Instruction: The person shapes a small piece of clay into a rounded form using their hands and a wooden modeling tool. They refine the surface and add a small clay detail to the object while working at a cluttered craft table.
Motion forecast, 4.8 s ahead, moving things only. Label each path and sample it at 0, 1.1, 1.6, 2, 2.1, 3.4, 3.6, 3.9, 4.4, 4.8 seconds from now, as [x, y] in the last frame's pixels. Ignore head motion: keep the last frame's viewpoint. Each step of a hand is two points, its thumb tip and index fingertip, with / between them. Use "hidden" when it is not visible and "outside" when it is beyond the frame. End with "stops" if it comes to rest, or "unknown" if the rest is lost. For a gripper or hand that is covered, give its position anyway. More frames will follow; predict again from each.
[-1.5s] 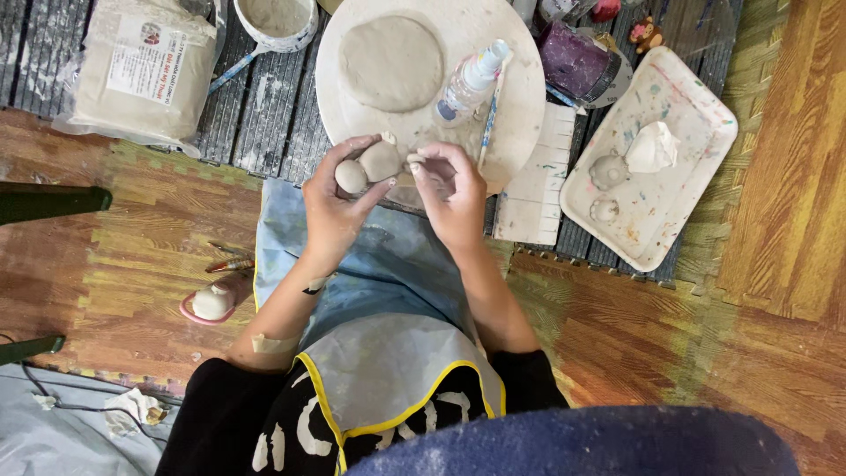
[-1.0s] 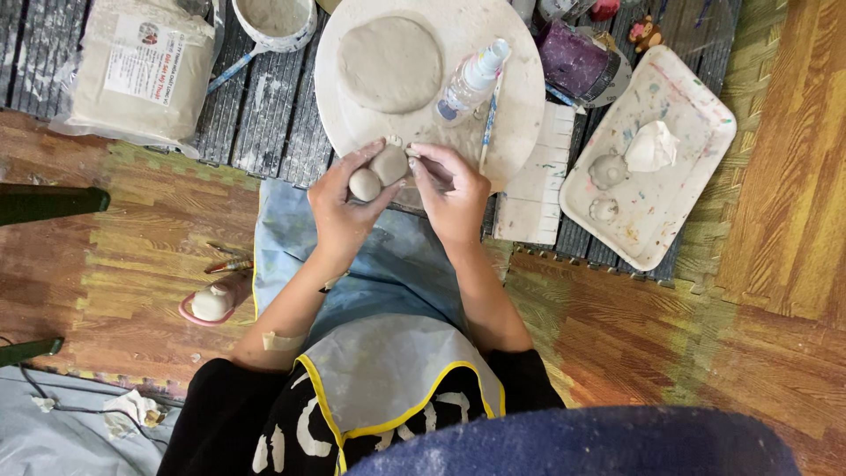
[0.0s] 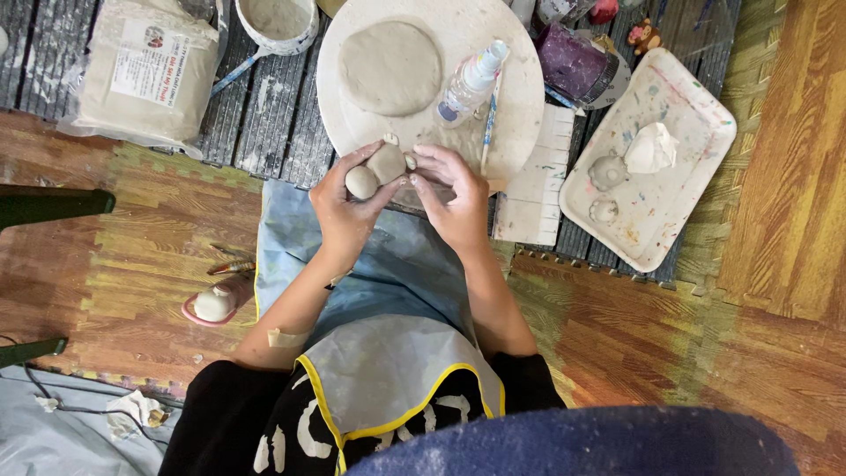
grey clay figurine with round head: [377, 171] [389, 178] [391, 179] [391, 178] [392, 179] [383, 163] [384, 164] [380, 166] [388, 158] [393, 165]
tiny grey clay piece: [410, 161] [420, 175] [422, 177] [422, 178] [424, 178] hidden hidden hidden hidden hidden
left hand: [402, 179]/[374, 147] [405, 190]/[388, 153] [408, 191]/[391, 153] [408, 191]/[391, 154] [409, 192]/[392, 153] [399, 178]/[383, 138] [399, 178]/[383, 138] [387, 181]/[389, 137] [378, 173]/[393, 149] [378, 154]/[399, 151]
right hand: [414, 176]/[422, 146] [419, 158]/[418, 152] [423, 160]/[423, 153] [425, 164]/[424, 157] [438, 156]/[425, 153] [432, 175]/[419, 137] [428, 176]/[422, 130] [432, 166]/[432, 120] [417, 175]/[412, 158] [418, 173]/[416, 157]

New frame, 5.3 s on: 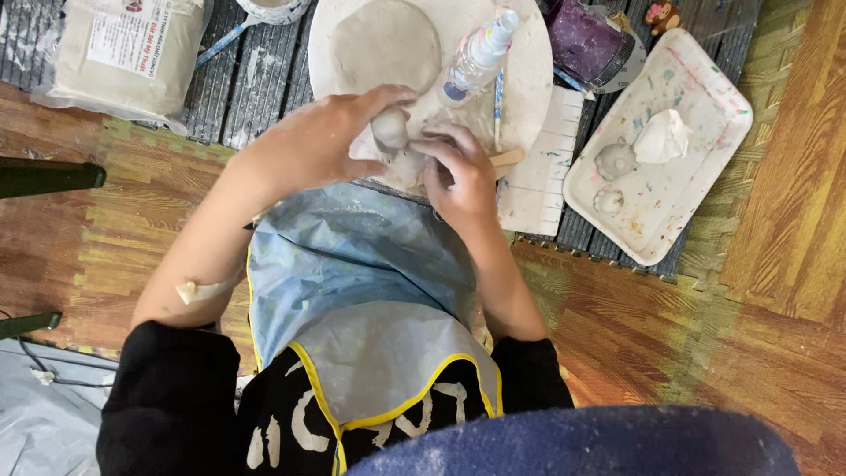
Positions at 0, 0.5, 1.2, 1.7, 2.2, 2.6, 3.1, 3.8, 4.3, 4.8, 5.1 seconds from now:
grey clay figurine with round head: [390, 131] [411, 145] [412, 147] [408, 140] [408, 136] [404, 138] [404, 134] [398, 132] [405, 141] [404, 131] [403, 130]
left hand: [380, 168]/[405, 92] [409, 167]/[416, 124] [411, 176]/[418, 113] [400, 164]/[413, 117] [398, 172]/[409, 95] [398, 161]/[410, 103] [399, 185]/[405, 95] [393, 158]/[398, 96] [398, 162]/[409, 102] [403, 191]/[397, 91] [402, 169]/[410, 100]
right hand: [430, 157]/[418, 141] [444, 151]/[439, 131] [446, 147]/[444, 127] [445, 147]/[440, 133] [442, 166]/[437, 139] [440, 170]/[435, 136] [441, 172]/[427, 135] [434, 177]/[417, 146] [440, 174]/[427, 145] [455, 166]/[446, 136] [463, 164]/[456, 138]

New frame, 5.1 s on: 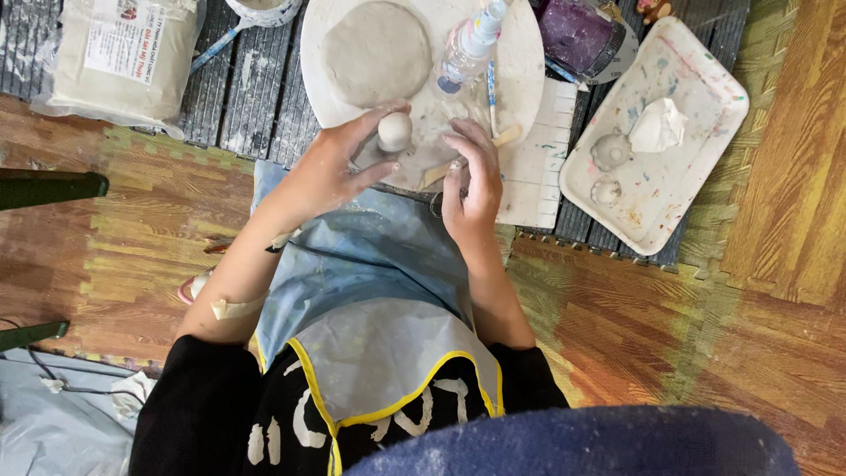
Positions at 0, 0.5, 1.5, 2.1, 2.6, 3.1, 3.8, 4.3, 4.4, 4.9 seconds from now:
grey clay figurine with round head: [395, 132] [399, 139] [395, 132] [395, 136] [393, 134] [391, 137] [388, 136] [379, 122] [379, 119] [395, 129]
flat wooden modeling tool: [471, 155] [471, 155] [460, 170] [440, 168] [440, 162] [448, 184] [411, 185] [406, 169] [404, 167] [419, 177]
left hand: [396, 171]/[400, 102] [393, 164]/[403, 118] [389, 161]/[398, 116] [390, 162]/[399, 115] [386, 161]/[395, 114] [388, 166]/[393, 121] [384, 161]/[387, 119] [376, 149]/[377, 112] [375, 146]/[377, 110] [390, 157]/[387, 121]
right hand: [457, 164]/[448, 137] [457, 161]/[447, 139] [461, 185]/[459, 163] [446, 184]/[437, 159] [441, 173]/[431, 152] [448, 196]/[446, 174] [424, 202]/[410, 183] [412, 181]/[402, 167] [409, 180]/[400, 165] [420, 187]/[417, 178]

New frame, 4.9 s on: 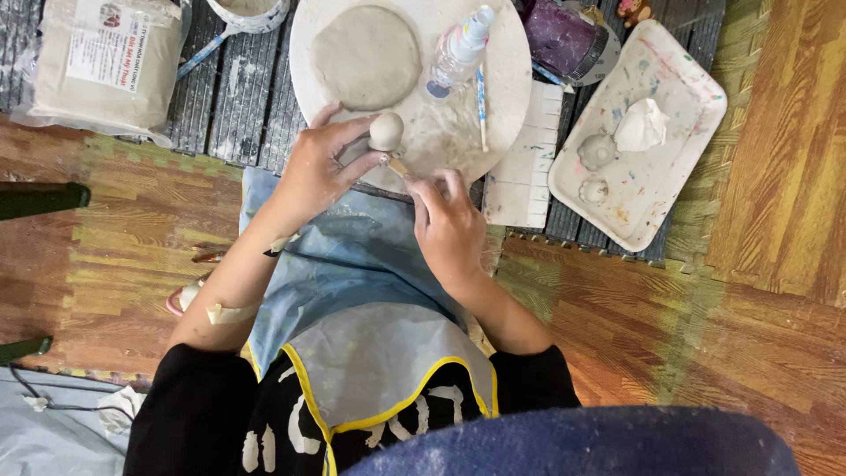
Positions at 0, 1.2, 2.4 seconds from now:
grey clay figurine with round head: [386, 134] [342, 149] [354, 185]
flat wooden modeling tool: [412, 180] [408, 135] [408, 135]
left hand: [383, 161]/[378, 126] [314, 156]/[361, 143] [377, 213]/[354, 162]
right hand: [413, 190]/[409, 181] [404, 194]/[413, 152] [418, 197]/[415, 164]

